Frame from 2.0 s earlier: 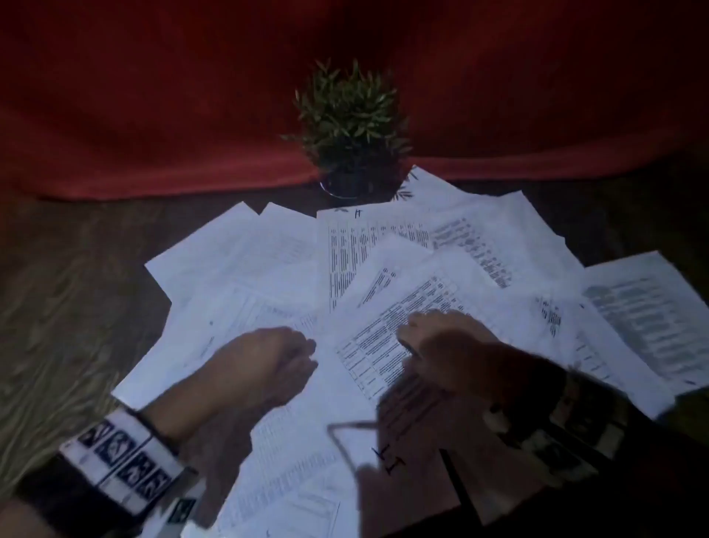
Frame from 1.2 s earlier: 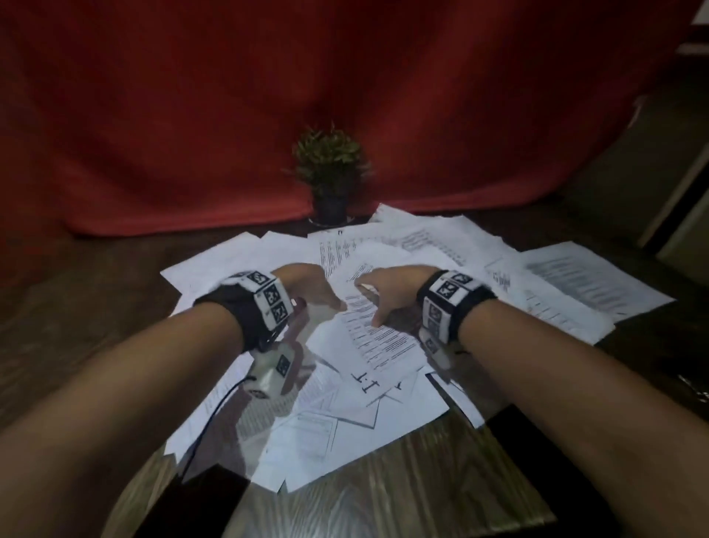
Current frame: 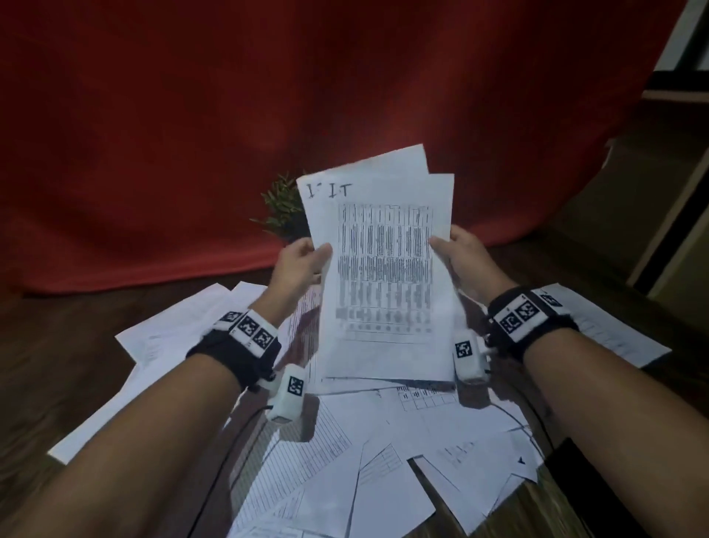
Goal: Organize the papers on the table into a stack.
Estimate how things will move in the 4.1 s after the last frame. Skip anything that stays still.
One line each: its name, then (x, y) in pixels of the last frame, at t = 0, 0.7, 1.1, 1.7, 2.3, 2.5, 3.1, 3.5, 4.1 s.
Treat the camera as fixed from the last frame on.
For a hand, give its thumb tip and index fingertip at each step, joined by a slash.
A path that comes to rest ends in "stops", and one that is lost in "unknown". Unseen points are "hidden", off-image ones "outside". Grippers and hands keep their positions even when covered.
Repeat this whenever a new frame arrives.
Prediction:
stack of printed papers marked I.T: (383, 272) (352, 233) (273, 245) (255, 277) (231, 274) (239, 276) (247, 278) stops
printed sheet marked I.T: hidden hidden (511, 326) (509, 317) (474, 229) (469, 303) (514, 341) (469, 329) (452, 313)
left hand: (328, 246)/(322, 258) (329, 243)/(319, 239) (260, 248)/(258, 245) (239, 279)/(237, 261) (218, 275)/(217, 265) (222, 278)/(220, 266) (230, 279)/(227, 264) stops
right hand: (430, 242)/(425, 232) (398, 241)/(394, 227) (445, 299)/(462, 306) (475, 290)/(479, 285) (477, 162)/(465, 170) (468, 229)/(477, 241) (462, 275)/(458, 282) (431, 291)/(434, 298) (453, 257)/(453, 261)

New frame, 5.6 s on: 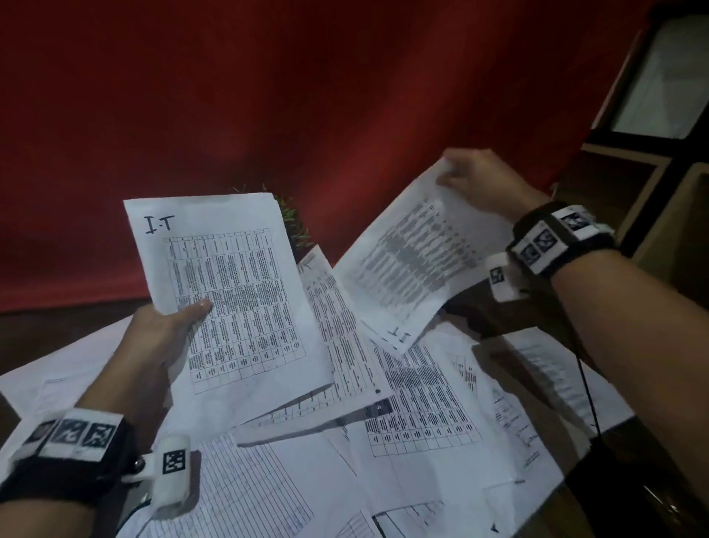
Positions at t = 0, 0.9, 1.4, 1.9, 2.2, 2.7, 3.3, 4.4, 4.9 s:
stack of printed papers marked I.T: (230, 308) (281, 233) (312, 256) (325, 275) (240, 246) (321, 280) (351, 299) (207, 257) (141, 236)
printed sheet marked I.T: (421, 253) (346, 239) (346, 260) (356, 278) (434, 266) (421, 270) hidden hidden hidden
printed sheet marked I.T: (421, 405) (421, 405) (421, 405) (421, 405) (421, 405) hidden hidden (408, 384) (414, 312)
left hand: (209, 299)/(200, 292) (289, 233)/(276, 226) (288, 233)/(285, 240) (249, 236)/(272, 240) (172, 191)/(197, 204) (249, 229)/(265, 223) (298, 218)/(267, 195) (174, 259)/(174, 255) (99, 242)/(104, 254)
right hand: (442, 180)/(448, 181) (410, 279)/(419, 273) (394, 239)/(393, 233) (402, 253)/(398, 252) (466, 245)/(466, 243) (404, 238)/(399, 226) (397, 245)/(394, 235) (420, 370)/(451, 376) (433, 271)/(435, 269)

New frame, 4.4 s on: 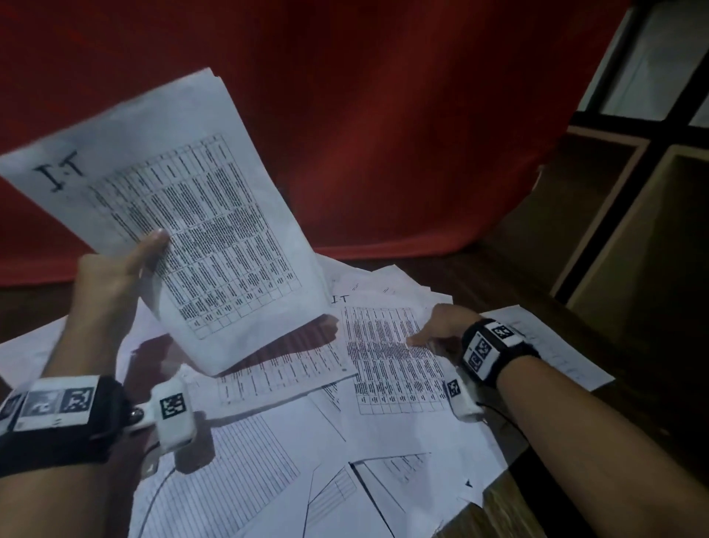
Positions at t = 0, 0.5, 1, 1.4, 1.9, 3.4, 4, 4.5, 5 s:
stack of printed papers marked I.T: (194, 231) (126, 209) (42, 195) (64, 207) (99, 202) (358, 258) (249, 199) (141, 201) (109, 203)
printed table sheet: (286, 366) (286, 366) (286, 366) (240, 378) hidden hidden hidden hidden hidden
printed sheet marked I.T: (393, 357) (389, 285) (277, 310) (263, 351) (307, 278) hidden hidden hidden hidden
printed table sheet: hidden (384, 415) (384, 415) (384, 415) (384, 415) (384, 415) (388, 399) (388, 336) (329, 295)
left hand: (161, 232)/(161, 228) (84, 214)/(89, 228) outside/(5, 225) (40, 222)/(31, 226) (68, 202)/(69, 212) (344, 243)/(333, 228) (226, 196)/(229, 189) (88, 213)/(101, 221) (48, 198)/(67, 210)
right hand: (405, 344)/(434, 349) (419, 247)/(421, 246) (311, 277)/(327, 281) (304, 317)/(309, 317) (349, 240)/(354, 236) (416, 245)/(413, 241) (396, 363)/(418, 353) (395, 301)/(404, 296) (347, 271)/(352, 270)

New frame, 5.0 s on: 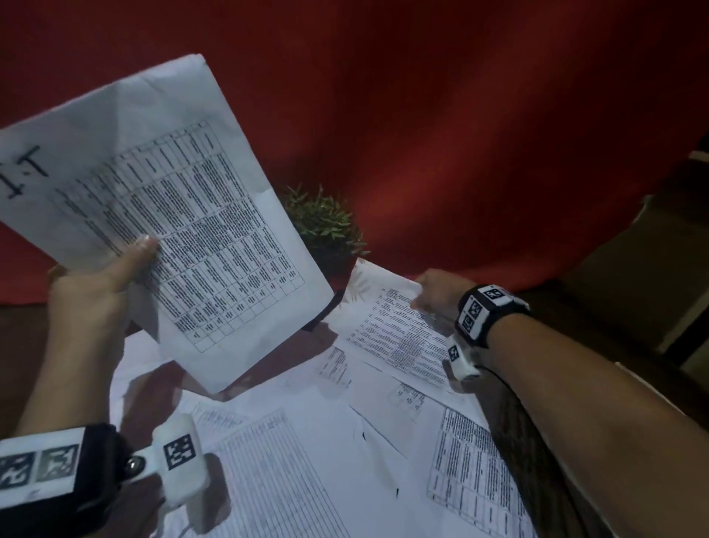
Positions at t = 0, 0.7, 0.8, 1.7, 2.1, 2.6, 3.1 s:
stack of printed papers marked I.T: (183, 231) (176, 228) (179, 230) (397, 341) (389, 370) (334, 270) (404, 258)
printed table sheet: (399, 338) (400, 266) (423, 245) (479, 203) (442, 230) (451, 273) (439, 271)
left hand: (125, 227)/(141, 236) (152, 233)/(157, 244) (152, 233)/(159, 240) (368, 266)/(360, 270) (373, 280)/(372, 260) (329, 251)/(328, 233) (385, 226)/(361, 213)
right hand: (413, 307)/(418, 306) (420, 235)/(424, 237) (445, 208)/(449, 207) (462, 125)/(463, 129) (460, 146)/(449, 146) (494, 229)/(482, 225) (472, 229)/(490, 200)

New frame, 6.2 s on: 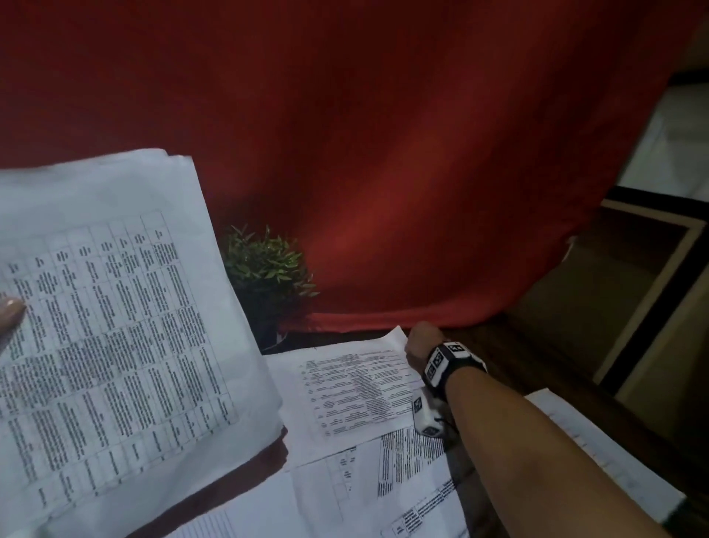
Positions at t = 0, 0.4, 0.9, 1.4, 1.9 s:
stack of printed papers marked I.T: hidden hidden hidden (246, 237) (358, 441)
printed table sheet: (354, 390) (357, 361) (410, 263) (449, 284) (393, 441)
right hand: (412, 341)/(409, 340) (414, 302)/(414, 307) (434, 189)/(431, 187) (457, 120)/(448, 115) (362, 269)/(350, 275)

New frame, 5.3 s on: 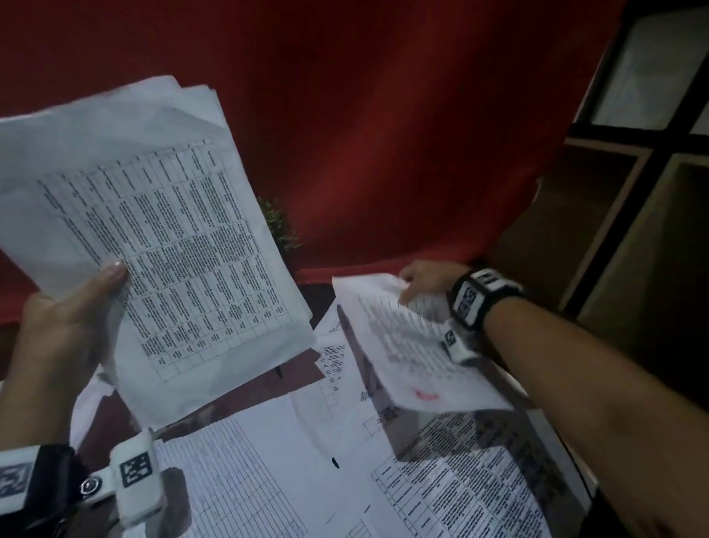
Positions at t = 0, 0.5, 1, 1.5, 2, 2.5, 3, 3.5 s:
stack of printed papers marked I.T: hidden (163, 250) (153, 253) (145, 255) (144, 257) (121, 257) (133, 264) (121, 260)
printed sheet marked HR in red: hidden (399, 391) (378, 313) (384, 334) (360, 365) (345, 337) (337, 319) (341, 323)

